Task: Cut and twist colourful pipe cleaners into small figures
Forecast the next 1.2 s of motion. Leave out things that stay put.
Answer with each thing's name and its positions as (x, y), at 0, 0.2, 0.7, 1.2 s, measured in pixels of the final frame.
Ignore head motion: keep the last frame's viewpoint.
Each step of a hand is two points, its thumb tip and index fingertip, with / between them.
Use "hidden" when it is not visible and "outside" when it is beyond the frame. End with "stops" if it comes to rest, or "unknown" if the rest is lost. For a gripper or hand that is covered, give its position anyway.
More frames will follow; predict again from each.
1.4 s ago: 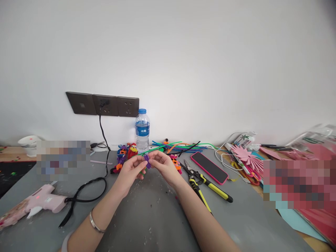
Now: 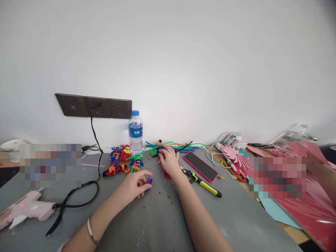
left hand: (153, 185)/(154, 178) (151, 184)/(153, 177) (150, 174)/(151, 166) (150, 173)/(151, 166)
right hand: (161, 154)/(157, 152) (161, 153)/(158, 148) (175, 142)/(176, 131) (146, 165)/(139, 163)

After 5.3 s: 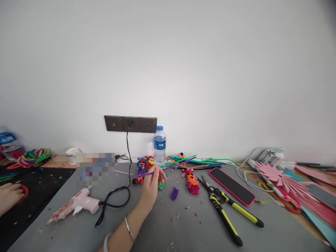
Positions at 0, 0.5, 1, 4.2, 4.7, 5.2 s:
long purple pipe cleaner: (158, 170) (160, 172) (160, 172) (170, 164) (163, 172) (163, 154)

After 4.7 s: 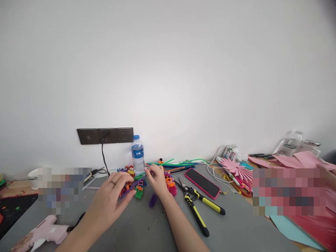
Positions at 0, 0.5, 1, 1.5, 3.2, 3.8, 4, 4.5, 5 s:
long purple pipe cleaner: (138, 182) (140, 163) (140, 164) (140, 178) (143, 167) (145, 183) (146, 183) (148, 180) (143, 179)
left hand: (127, 183)/(127, 174) (129, 168)/(132, 175) (142, 177)/(141, 184) (145, 178)/(147, 187) (145, 181)/(148, 187) (150, 188)/(153, 194) (150, 190)/(153, 195) (150, 191)/(148, 193) (145, 194)/(145, 198)
right hand: (146, 169)/(150, 177) (150, 166)/(147, 168) (146, 166)/(144, 173) (140, 171)/(135, 179) unknown

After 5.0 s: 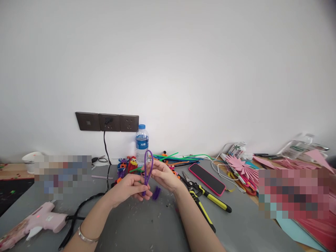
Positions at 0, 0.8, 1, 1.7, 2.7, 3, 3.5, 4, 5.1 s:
long purple pipe cleaner: (148, 172) (151, 176) (149, 176) (152, 177) (146, 166) (146, 167) (142, 162) (141, 159) (145, 160)
yellow and black pliers: (200, 196) (200, 196) (200, 196) (200, 196) (200, 196) (205, 205) (194, 194) (164, 170) (161, 178)
left hand: (150, 187)/(149, 190) (148, 191)/(148, 197) (147, 190)/(147, 196) (150, 192)/(150, 198) (150, 182)/(144, 182) (150, 183)/(143, 181) (147, 177)/(138, 176) (145, 174)/(139, 175) (144, 174)/(138, 176)
right hand: (151, 172)/(147, 167) (149, 174)/(150, 176) (152, 165)/(153, 169) (161, 155)/(157, 165) (207, 216)/(211, 198) (215, 228)/(213, 206) (198, 212)/(190, 205) (169, 175)/(157, 173) (162, 185)/(151, 184)

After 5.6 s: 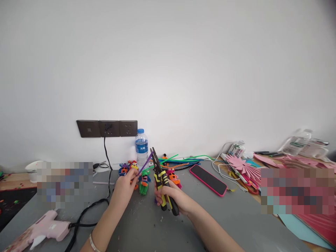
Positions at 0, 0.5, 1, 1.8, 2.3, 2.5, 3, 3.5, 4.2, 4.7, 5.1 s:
long purple pipe cleaner: (145, 165) (144, 162) (151, 165) (165, 175) (172, 171) (171, 172) (170, 172) (170, 174) (172, 178) stops
cut length of purple pipe cleaner: hidden (145, 165) (148, 164) (164, 175) (156, 180) (156, 183) (151, 190) stops
yellow and black pliers: (162, 181) (169, 174) (186, 172) (189, 178) stops
left hand: (140, 177)/(139, 178) (140, 176)/(138, 177) (152, 179)/(149, 183) (161, 190)/(160, 198) (151, 185)/(151, 180) (151, 190)/(153, 191) (149, 195)/(152, 197) (153, 184)/(153, 184) (153, 182)/(153, 181) stops
right hand: (159, 193)/(157, 188) (163, 182)/(163, 178) (182, 176)/(189, 175) (157, 181)/(156, 185) (165, 171)/(166, 175) (165, 172)/(165, 175) (163, 173)/(165, 175) (162, 176)/(165, 176) (160, 178)/(167, 180) (162, 179)/(164, 180) (161, 180)/(163, 182)

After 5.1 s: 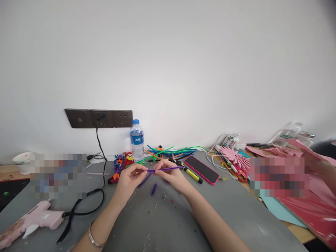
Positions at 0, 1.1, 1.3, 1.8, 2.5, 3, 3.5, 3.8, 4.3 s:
long purple pipe cleaner: (165, 169) (164, 168) (162, 171) (164, 166) (163, 174) (160, 166) (156, 174) (156, 174) (158, 168)
left hand: (147, 172)/(146, 171) (149, 174)/(148, 175) (150, 176)/(149, 176) (148, 173)/(145, 167) (152, 172)/(149, 176) (153, 173)/(149, 178) (157, 191)/(151, 194) (152, 186)/(148, 191) (148, 174)/(147, 175)
right hand: (155, 171)/(158, 173) (159, 174)/(158, 175) (160, 177)/(159, 179) (158, 172)/(159, 173) (152, 175)/(154, 177) (158, 168)/(158, 169) (153, 180)/(155, 177) (152, 178)/(151, 176) (155, 167)/(157, 167)

